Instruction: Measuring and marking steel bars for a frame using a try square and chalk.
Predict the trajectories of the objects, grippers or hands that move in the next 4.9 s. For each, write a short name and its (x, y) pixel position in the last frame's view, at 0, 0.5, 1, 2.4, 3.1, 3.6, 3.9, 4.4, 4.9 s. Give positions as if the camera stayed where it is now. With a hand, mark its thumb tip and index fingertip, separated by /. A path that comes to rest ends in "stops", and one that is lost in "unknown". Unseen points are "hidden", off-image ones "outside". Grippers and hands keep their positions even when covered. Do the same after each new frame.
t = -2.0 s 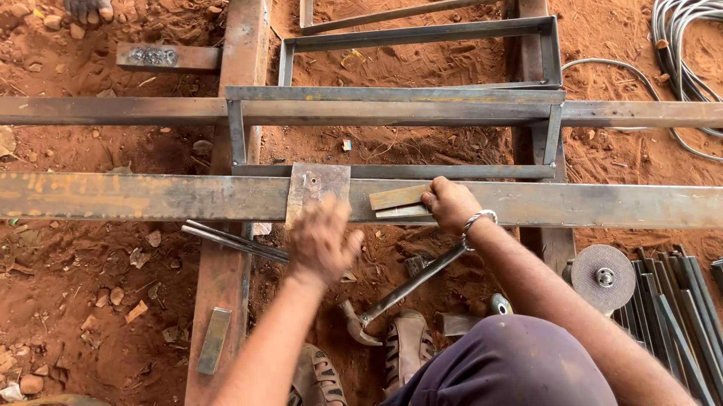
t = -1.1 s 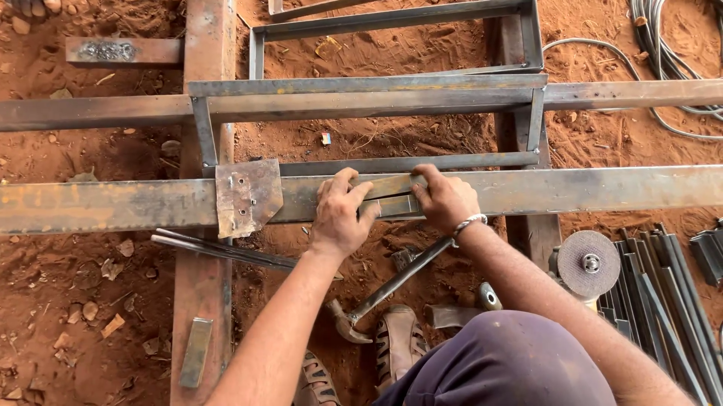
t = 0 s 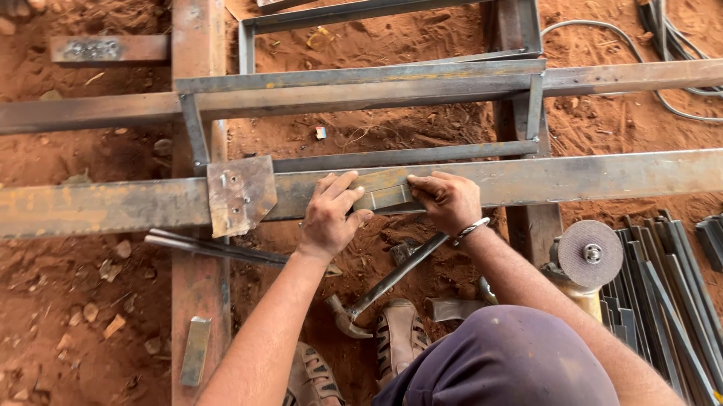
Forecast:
steel try square: hidden hidden outside (395, 171) (398, 185) (399, 186) (404, 187) (413, 185) (416, 186)
short rusty flat steel piece: (380, 179) (367, 165) (367, 165) (367, 165) (367, 165) (367, 165) (367, 165) (371, 166) (372, 167)
short chalk-marked flat steel piece: (383, 197) (369, 182) stops
left hand: (371, 217)/(360, 189) (49, 354)/(38, 334) outside (349, 131)/(346, 135) (361, 197)/(356, 144) (360, 194)/(355, 145) (357, 196)/(357, 140) (358, 197)/(364, 148) (358, 199)/(362, 144)
right hand: (414, 191)/(410, 179) (397, 175)/(398, 168) (478, 152)/(476, 150) (413, 210)/(410, 214) (424, 178)/(427, 174) (404, 161)/(404, 155) (399, 165)/(405, 146) (412, 162)/(413, 147) (410, 160)/(413, 144)

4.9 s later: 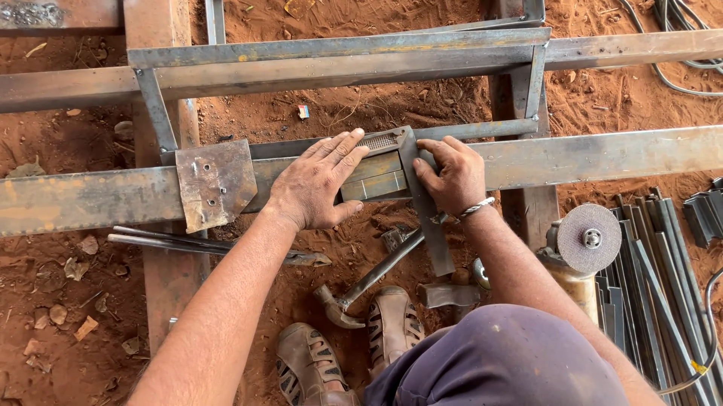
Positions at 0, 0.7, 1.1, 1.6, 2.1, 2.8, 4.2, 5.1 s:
left hand: (359, 206)/(364, 144) (362, 205)/(366, 145) (360, 206)/(357, 144) (355, 209)/(359, 147) (350, 205)/(360, 149) (331, 177)/(362, 150) (334, 179)/(362, 152) (336, 190)/(364, 152)
right hand: (418, 161)/(421, 142) (409, 165)/(417, 136) (409, 165)/(419, 135) (407, 169)/(418, 135) (403, 173)/(418, 138) (410, 167)/(418, 138) stops

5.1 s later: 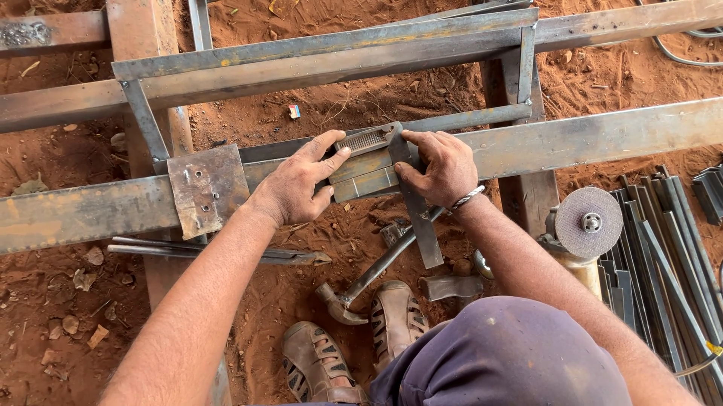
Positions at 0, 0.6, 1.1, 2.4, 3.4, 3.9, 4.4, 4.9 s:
steel try square: (408, 177) (405, 177) (406, 176) (383, 179) stops
left hand: (326, 190)/(350, 150) (332, 161)/(347, 144) (342, 134)/(346, 131) (365, 204)/(340, 145) (352, 197)/(345, 162) stops
right hand: (399, 167)/(404, 132) (403, 158)/(406, 130) (406, 151)/(405, 129) (403, 209)/(397, 211) (399, 213)/(393, 211) (394, 205)/(389, 214) stops

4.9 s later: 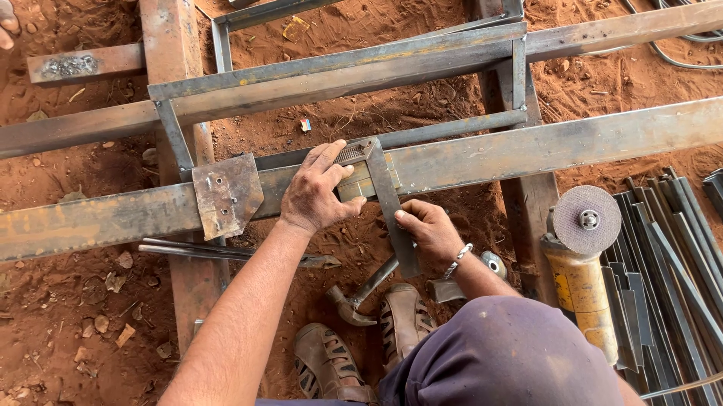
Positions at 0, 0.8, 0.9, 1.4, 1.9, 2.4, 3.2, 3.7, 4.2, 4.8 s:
right hand: (397, 214)/(392, 220) (387, 151)/(376, 131) (386, 152)/(375, 132) (386, 154)/(371, 132) (386, 154)/(371, 134) (431, 178)/(428, 168) (391, 152)/(388, 148) (387, 151)/(386, 148) (398, 195)/(398, 195) (387, 153)/(387, 151)

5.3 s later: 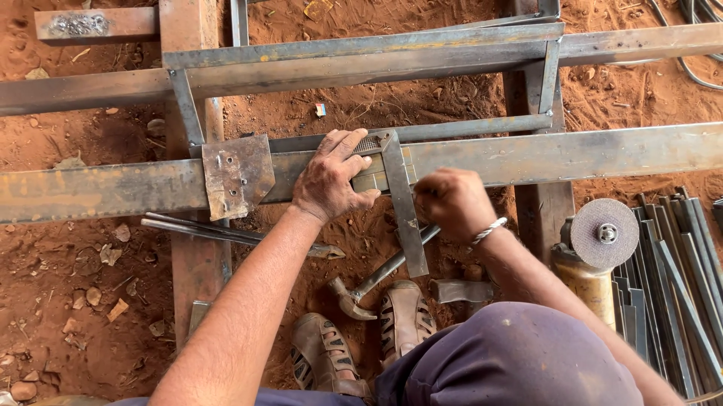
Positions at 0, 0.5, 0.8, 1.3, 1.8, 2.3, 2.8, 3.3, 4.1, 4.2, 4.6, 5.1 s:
left hand: (373, 195)/(365, 163) (377, 195)/(366, 164) (379, 194)/(366, 163) (378, 194)/(364, 163) (372, 201)/(360, 164) (363, 197)/(348, 167) (366, 204)/(356, 158) (361, 198)/(353, 160) (334, 160)/(343, 156) (338, 161)/(343, 156) (339, 160)/(344, 155) (348, 170)/(348, 152)
right hand: (420, 188)/(420, 194) (412, 159)/(413, 157) stops

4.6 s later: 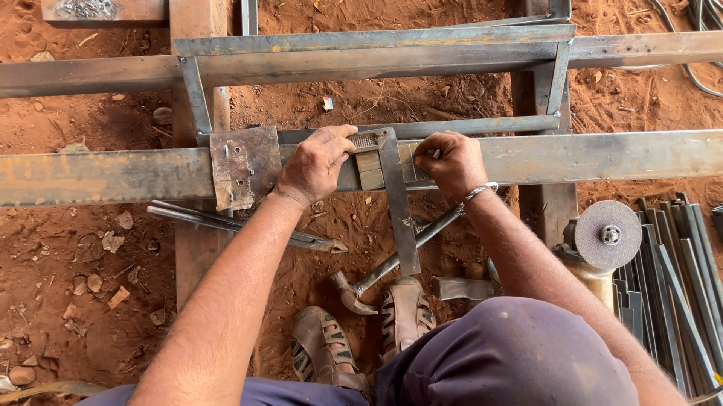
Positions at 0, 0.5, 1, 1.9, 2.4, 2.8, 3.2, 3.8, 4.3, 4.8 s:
left hand: (345, 154)/(351, 149) (354, 164)/(355, 146) (370, 191)/(362, 151) (367, 190)/(359, 155) (365, 191)/(357, 156) (368, 190)/(357, 155) stops
right hand: (417, 159)/(419, 154) (418, 159)/(419, 154) (417, 157)/(419, 152) (408, 153)/(413, 148) (392, 168)/(391, 145) (394, 168)/(394, 138) stops

